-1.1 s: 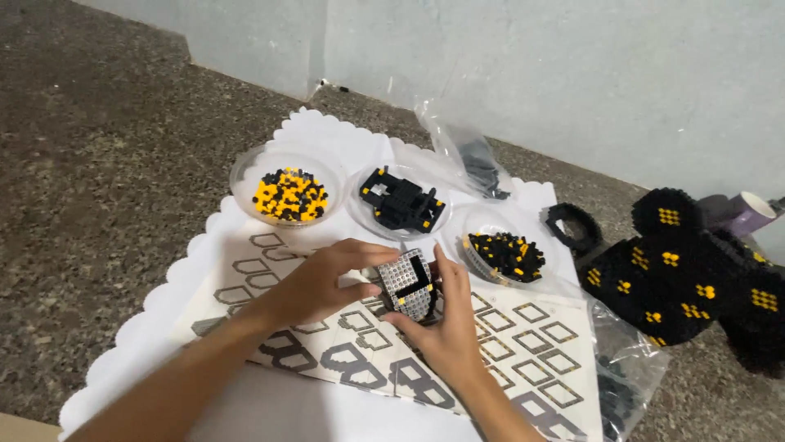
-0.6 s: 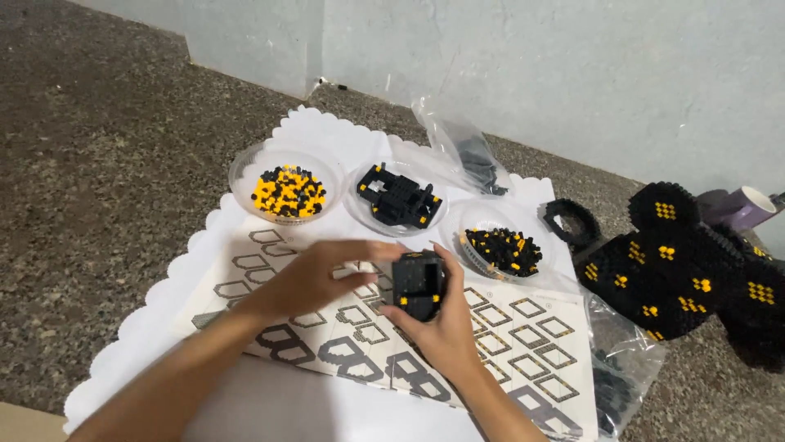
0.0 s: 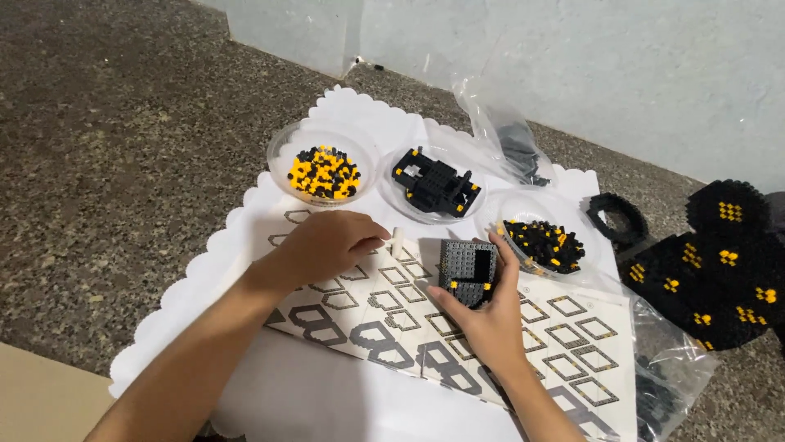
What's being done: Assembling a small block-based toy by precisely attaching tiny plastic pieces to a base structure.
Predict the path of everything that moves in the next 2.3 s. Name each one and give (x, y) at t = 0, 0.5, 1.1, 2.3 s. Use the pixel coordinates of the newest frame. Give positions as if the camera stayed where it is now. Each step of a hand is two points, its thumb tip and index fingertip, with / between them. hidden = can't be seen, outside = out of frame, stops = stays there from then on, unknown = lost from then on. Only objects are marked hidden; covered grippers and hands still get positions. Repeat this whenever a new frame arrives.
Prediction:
left hand: (379, 241)/(386, 237) (380, 241)/(382, 247) (373, 240)/(383, 241) (404, 261)/(425, 243)

